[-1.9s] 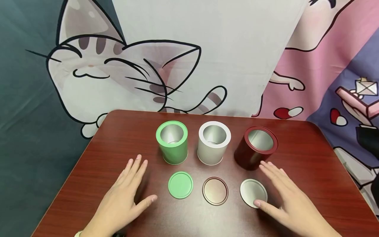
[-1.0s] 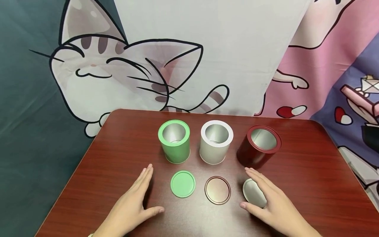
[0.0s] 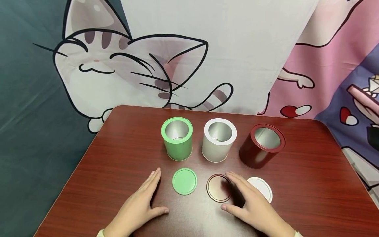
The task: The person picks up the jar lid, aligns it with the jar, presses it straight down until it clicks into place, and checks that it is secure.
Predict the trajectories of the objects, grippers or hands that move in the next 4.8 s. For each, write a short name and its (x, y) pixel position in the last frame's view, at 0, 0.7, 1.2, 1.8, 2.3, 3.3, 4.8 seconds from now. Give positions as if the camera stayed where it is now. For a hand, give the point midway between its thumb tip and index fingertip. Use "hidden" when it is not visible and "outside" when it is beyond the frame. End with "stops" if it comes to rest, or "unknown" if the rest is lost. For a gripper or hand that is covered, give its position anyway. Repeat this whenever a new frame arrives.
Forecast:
left hand: (164, 191) (165, 191) (168, 193) (169, 191) (170, 190) (173, 187) (173, 185)
right hand: (223, 192) (215, 190) (211, 192) (207, 190) (202, 188) (195, 184) (188, 182)

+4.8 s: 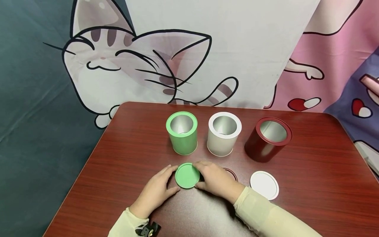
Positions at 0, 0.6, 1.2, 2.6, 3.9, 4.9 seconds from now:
green round lid: (188, 176) (187, 177) (187, 173) (182, 162) (183, 144) (182, 139)
left hand: (178, 178) (180, 179) (178, 176) (173, 165) (172, 147) (172, 141)
right hand: (193, 176) (193, 176) (193, 174) (191, 164) (190, 146) (189, 140)

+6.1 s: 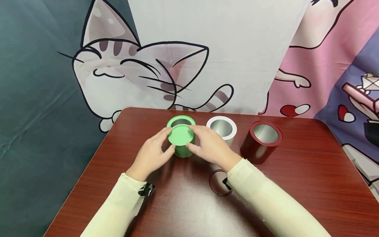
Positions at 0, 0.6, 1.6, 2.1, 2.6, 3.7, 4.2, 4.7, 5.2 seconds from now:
green round lid: (181, 135) (180, 132) (180, 128) stops
left hand: (172, 137) (171, 134) (171, 128) stops
right hand: (187, 136) (187, 132) (187, 127) (184, 127) (185, 125) (187, 125) (187, 125) (187, 125) (190, 129)

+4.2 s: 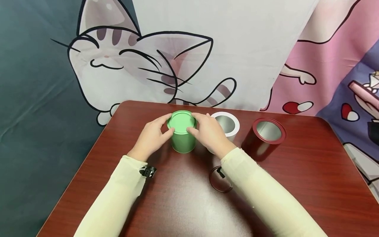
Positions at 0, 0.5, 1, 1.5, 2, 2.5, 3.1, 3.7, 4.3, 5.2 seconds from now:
left hand: (172, 121) (171, 121) (171, 122) (175, 127) (186, 137) (189, 142) (194, 146) (200, 155) (207, 160) (212, 166)
right hand: (188, 121) (188, 121) (191, 125) (193, 131) (196, 138) (195, 144) (200, 151) (208, 155) (213, 162) (221, 170)

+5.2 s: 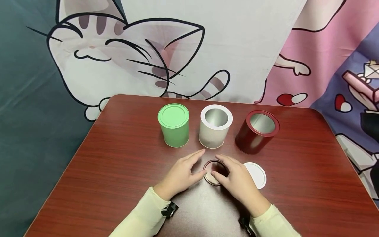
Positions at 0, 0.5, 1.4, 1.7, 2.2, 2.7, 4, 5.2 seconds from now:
dark red round lid: (215, 172) (215, 172) (215, 173) (215, 172) (215, 170) (214, 165) (215, 154) (218, 141)
left hand: (206, 161) (206, 166) (209, 173) (208, 173) (207, 170) (206, 165) (205, 155) (208, 142)
right hand: (214, 165) (218, 169) (223, 174) (223, 174) (223, 172) (222, 168) (223, 158) (227, 146)

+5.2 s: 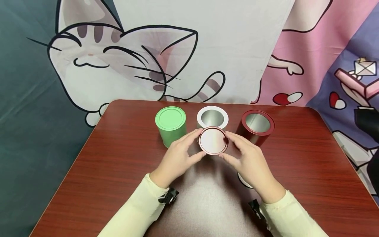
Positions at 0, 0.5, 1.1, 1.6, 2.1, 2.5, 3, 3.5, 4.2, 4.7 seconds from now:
dark red round lid: (213, 141) (212, 138) (212, 134) (212, 132) (212, 129) (212, 128) (213, 126) (216, 127) (222, 130) (225, 130)
left hand: (204, 142) (204, 138) (203, 135) (203, 132) (203, 130) (203, 129) (204, 126) (206, 127) (214, 129) (218, 130)
right hand: (222, 146) (221, 141) (221, 137) (220, 134) (220, 133) (220, 131) (221, 130) (224, 131) (231, 134) (235, 134)

